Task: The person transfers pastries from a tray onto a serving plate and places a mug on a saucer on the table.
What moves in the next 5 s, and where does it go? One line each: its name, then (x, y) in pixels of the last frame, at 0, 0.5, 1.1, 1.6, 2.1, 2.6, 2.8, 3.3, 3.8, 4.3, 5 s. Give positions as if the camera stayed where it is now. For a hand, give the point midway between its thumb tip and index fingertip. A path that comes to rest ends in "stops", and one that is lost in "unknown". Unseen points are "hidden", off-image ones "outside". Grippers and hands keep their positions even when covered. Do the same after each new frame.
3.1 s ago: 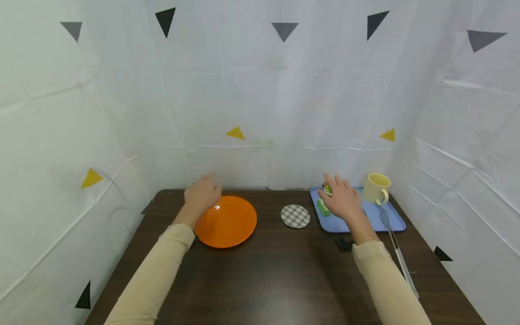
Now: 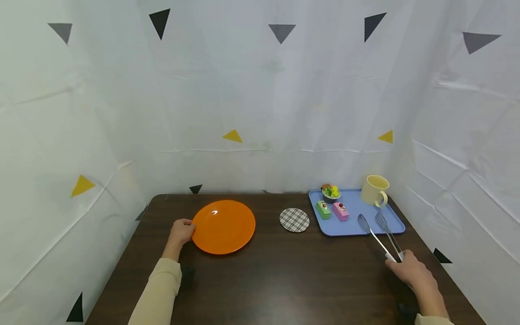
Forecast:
metal tongs with white handles: (392, 254) (391, 252) (379, 241) (360, 236) (350, 238) (348, 237) (348, 237) (348, 238) (341, 233) (308, 225) (270, 225)
green cake slice: (323, 209) (323, 209) (323, 209) (323, 209) (323, 209) (323, 208) (323, 209) (323, 208) (318, 199) (283, 191) (243, 195)
right hand: (392, 256) (390, 256) (378, 246) (358, 238) (347, 239) (346, 240) (348, 239) (347, 239) (340, 233) (307, 225) (270, 226)

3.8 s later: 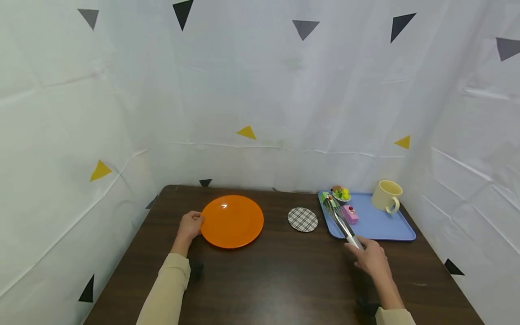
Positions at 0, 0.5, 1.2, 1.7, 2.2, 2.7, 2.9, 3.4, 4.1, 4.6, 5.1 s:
metal tongs with white handles: (351, 237) (318, 226) (280, 223) (258, 220) (252, 222) (250, 224) (252, 223) (261, 225) (300, 230) (326, 232) (358, 240)
green cake slice: (327, 200) (293, 190) (252, 192) (228, 196) (222, 202) (221, 205) stops
right hand: (348, 236) (316, 226) (279, 224) (257, 225) (253, 226) (251, 229) (253, 228) (263, 226) (300, 230) (324, 234) (354, 239)

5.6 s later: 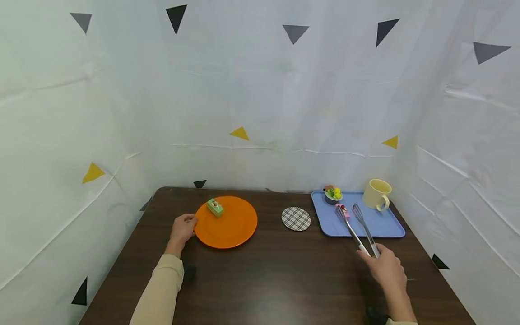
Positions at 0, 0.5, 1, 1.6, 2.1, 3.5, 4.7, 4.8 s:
metal tongs with white handles: (366, 243) (364, 243) (362, 242) (361, 242) (352, 236) (279, 226) (261, 225) (261, 225)
pink cake slice: (343, 212) (343, 212) (339, 212) (337, 210) (326, 200) (251, 196) (232, 203) (232, 203)
right hand: (361, 244) (361, 244) (361, 247) (361, 245) (350, 236) (280, 226) (261, 227) (261, 227)

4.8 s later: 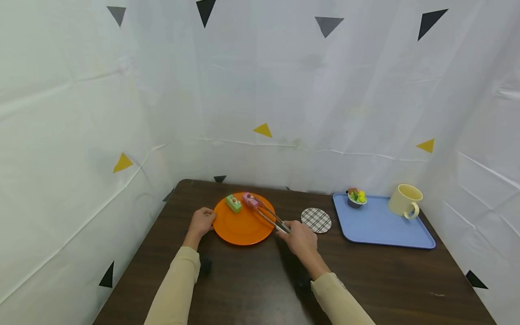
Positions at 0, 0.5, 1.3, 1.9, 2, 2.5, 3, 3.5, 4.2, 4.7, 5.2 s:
metal tongs with white handles: (279, 225) (280, 226) (294, 229) (322, 230) (330, 232) (364, 242) (380, 245) (383, 234) (375, 224) stops
right hand: (279, 227) (281, 228) (298, 232) (324, 234) (331, 236) (363, 244) (377, 247) (381, 237) (374, 228) (372, 224) (374, 223)

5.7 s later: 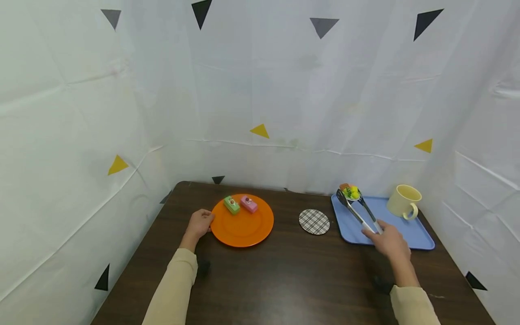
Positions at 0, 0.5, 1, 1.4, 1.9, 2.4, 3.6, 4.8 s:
metal tongs with white handles: (370, 224) (356, 222) (335, 220) (316, 220) (289, 227) (275, 231) (270, 234) (297, 243)
fruit tart in a small cup: (350, 193) (333, 191) (309, 190) (290, 191) (261, 201) (249, 209) (243, 213) (242, 214)
right hand: (369, 221) (354, 221) (333, 218) (316, 219) (292, 226) (278, 230) (272, 234) (299, 241)

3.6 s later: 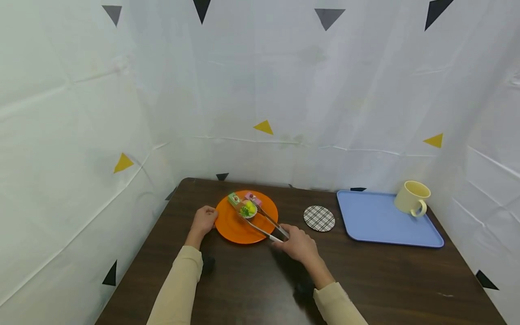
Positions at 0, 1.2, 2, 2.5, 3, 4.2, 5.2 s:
metal tongs with white handles: (275, 231) (302, 241) (345, 246) (385, 252) (416, 266) (430, 269) (427, 265)
right hand: (277, 232) (304, 239) (344, 244) (384, 248) (415, 266) (429, 276) (430, 270)

